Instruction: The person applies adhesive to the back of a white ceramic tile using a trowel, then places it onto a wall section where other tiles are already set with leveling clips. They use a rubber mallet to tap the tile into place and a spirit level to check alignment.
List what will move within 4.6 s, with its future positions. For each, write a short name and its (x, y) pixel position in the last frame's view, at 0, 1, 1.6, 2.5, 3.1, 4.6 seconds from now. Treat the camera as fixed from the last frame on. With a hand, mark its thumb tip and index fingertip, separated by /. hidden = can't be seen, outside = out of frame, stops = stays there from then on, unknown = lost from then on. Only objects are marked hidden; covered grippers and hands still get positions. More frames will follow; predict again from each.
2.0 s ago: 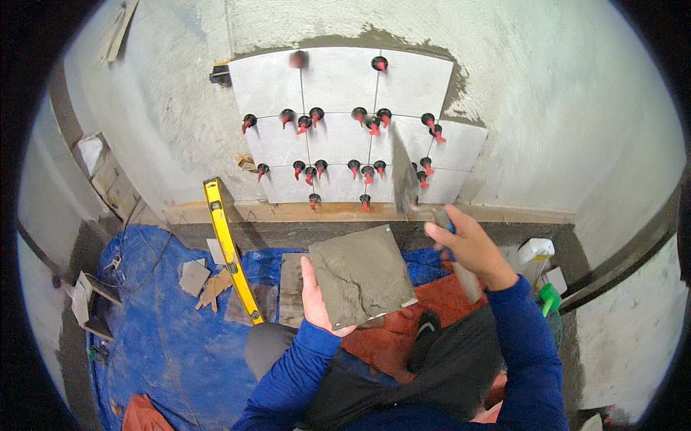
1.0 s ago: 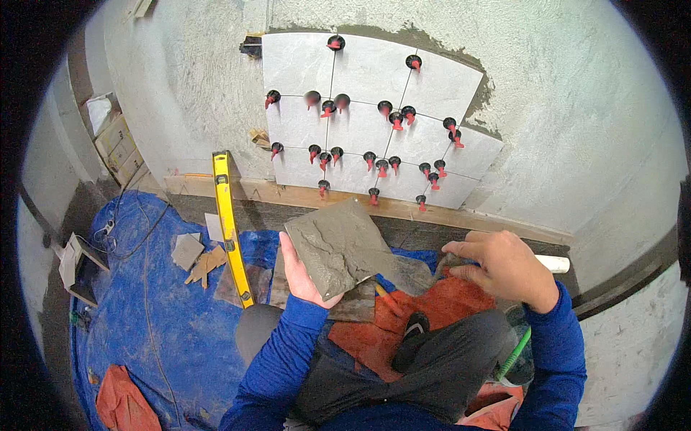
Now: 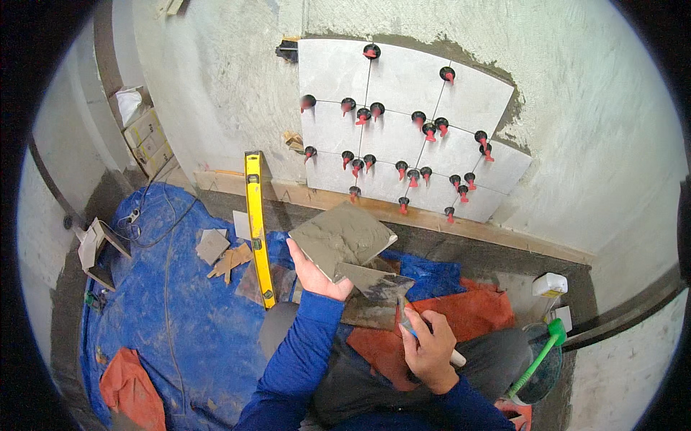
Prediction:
white ceramic tile: (342, 239) (331, 237) (339, 238) (341, 240) (359, 230) (307, 252)
steel trowel with blue and wooden handle: (397, 302) (412, 294) (440, 277) (406, 309) (378, 299) (385, 210)
left hand: (288, 235)/(324, 213) (275, 231)/(314, 207) (285, 230)/(324, 206) (294, 233)/(332, 207) (313, 235)/(347, 211) (253, 246)/(292, 217)
right hand: (405, 330)/(408, 310) (432, 318)/(432, 296) (456, 280)/(446, 281) (421, 311)/(400, 318) (392, 302)/(363, 309) (396, 232)/(392, 208)

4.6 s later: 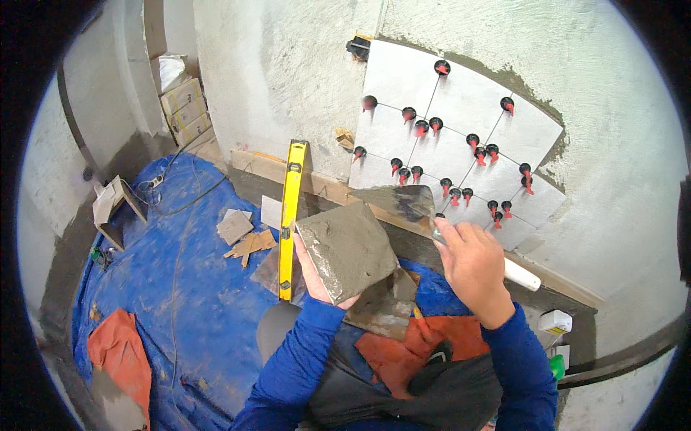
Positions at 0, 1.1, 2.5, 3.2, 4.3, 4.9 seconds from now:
white ceramic tile: (347, 251) (374, 245) (373, 254) (321, 251) (353, 247) (372, 245)
steel trowel with blue and wooden handle: (433, 223) (463, 239) (457, 238) (415, 261) (425, 285) (412, 292)
left hand: (292, 235)/(337, 214) (327, 231)/(367, 209) (324, 238)/(363, 217) (272, 239)/(307, 221) (313, 238)/(346, 216) (330, 239)/(367, 220)
right hand: (440, 246)/(440, 223) (465, 255)/(471, 236) (478, 263)/(468, 244) (410, 281)/(418, 267) (427, 298)/(442, 317) (425, 292)/(412, 308)

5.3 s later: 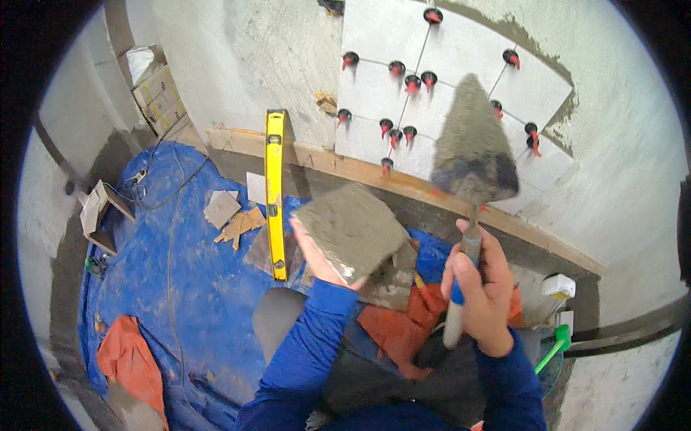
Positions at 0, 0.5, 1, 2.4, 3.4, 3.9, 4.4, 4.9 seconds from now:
white ceramic tile: (350, 232) (317, 234) (346, 229) (620, 141) (613, 158) (601, 154) (586, 131) (563, 117)
steel trowel with blue and wooden handle: (474, 210) (388, 310) (397, 320) stops
left hand: (292, 219)/(334, 195) (255, 229)/(286, 204) (286, 211)/(334, 185) (617, 130)/(577, 105) (587, 169)/(587, 136) (578, 158)/(574, 138) (561, 124)/(556, 115) (538, 119)/(534, 113)
right hand: (456, 260)/(457, 230) (383, 309)/(382, 310) (400, 257)/(417, 239) (621, 201)/(617, 202) (607, 208)/(603, 208) (601, 199)/(595, 201) (587, 167)/(584, 169) (569, 154)/(567, 157)

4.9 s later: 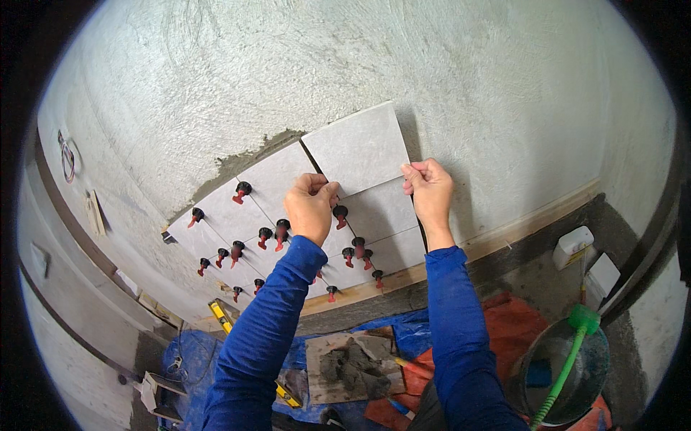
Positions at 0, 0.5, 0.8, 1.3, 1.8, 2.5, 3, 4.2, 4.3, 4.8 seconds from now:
white ceramic tile: (357, 148) (355, 150) (357, 149) (357, 150) (356, 149) (364, 148) (379, 145) (373, 146) (372, 148) (366, 149)
left hand: (331, 184)/(327, 182) (333, 186)/(328, 185) (332, 184)/(328, 182) (329, 183)/(324, 182) (332, 184)/(323, 184) (280, 359)/(275, 358) (290, 378)/(284, 374) (292, 383)/(285, 376) stops
right hand: (404, 166)/(408, 170) (401, 166)/(407, 172) (401, 168)/(409, 172) (401, 170)/(409, 172) (399, 168)/(409, 170) (405, 168)/(413, 167) (412, 164)/(423, 163) (388, 172)/(420, 167) (387, 172)/(418, 167) (381, 174)/(411, 170)

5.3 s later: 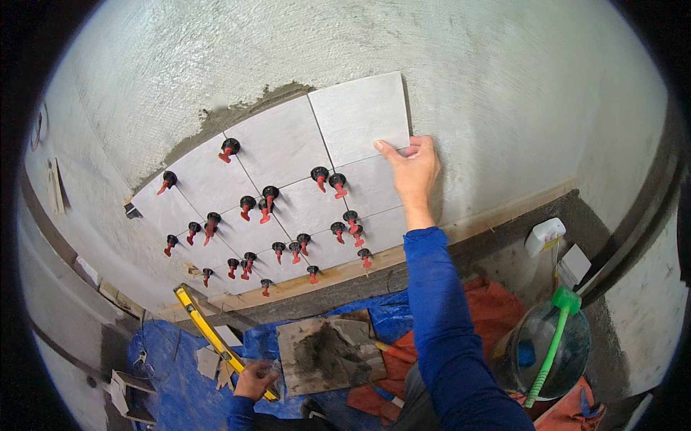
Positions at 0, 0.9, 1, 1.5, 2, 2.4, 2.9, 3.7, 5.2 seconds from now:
left hand: (276, 376)/(268, 368) (280, 380)/(271, 374) (279, 380)/(270, 374) (279, 379)/(270, 374) (305, 146)/(294, 111) (332, 142)/(320, 85) (332, 138)/(321, 87) (335, 112)/(320, 89) (337, 112)/(317, 90)
right hand: (379, 146)/(409, 144) (382, 143)/(412, 142) (385, 143)/(412, 142) (385, 143)/(412, 143) (384, 146)/(408, 144) (379, 148)/(407, 144) (381, 147)/(407, 145) (401, 131)/(405, 147) (392, 137)/(404, 146)

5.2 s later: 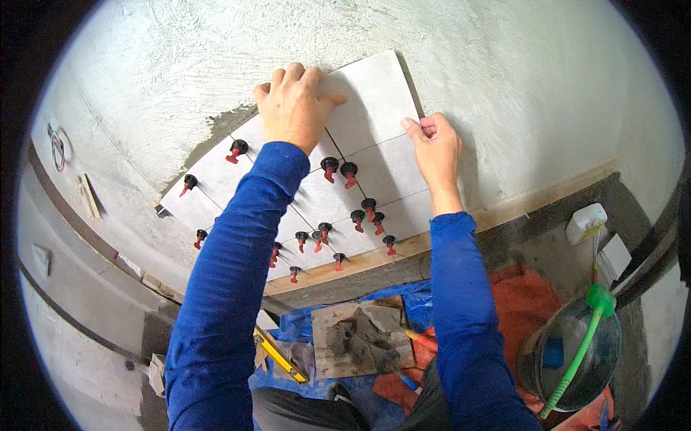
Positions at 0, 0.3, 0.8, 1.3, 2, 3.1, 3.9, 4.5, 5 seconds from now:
green rubber mallet: (584, 343) (584, 343) (584, 343) (584, 343) (584, 343) (455, 170) (445, 174) (425, 175) (430, 167)
left hand: (341, 100)/(317, 81) (344, 103)/(320, 82) (339, 104)/(322, 83) (334, 107)/(326, 76) (367, 133)/(358, 66) (372, 123)/(368, 68) (375, 133)/(369, 62) (372, 126)/(370, 60) (369, 107)/(369, 68)
right hand: (405, 120)/(420, 128) (399, 125)/(421, 127) (402, 125)/(419, 129) (405, 126)/(422, 126) (427, 136)/(435, 138) (459, 160)/(448, 156) (444, 179)/(443, 162) (425, 188)/(439, 160) (432, 189)/(446, 164)

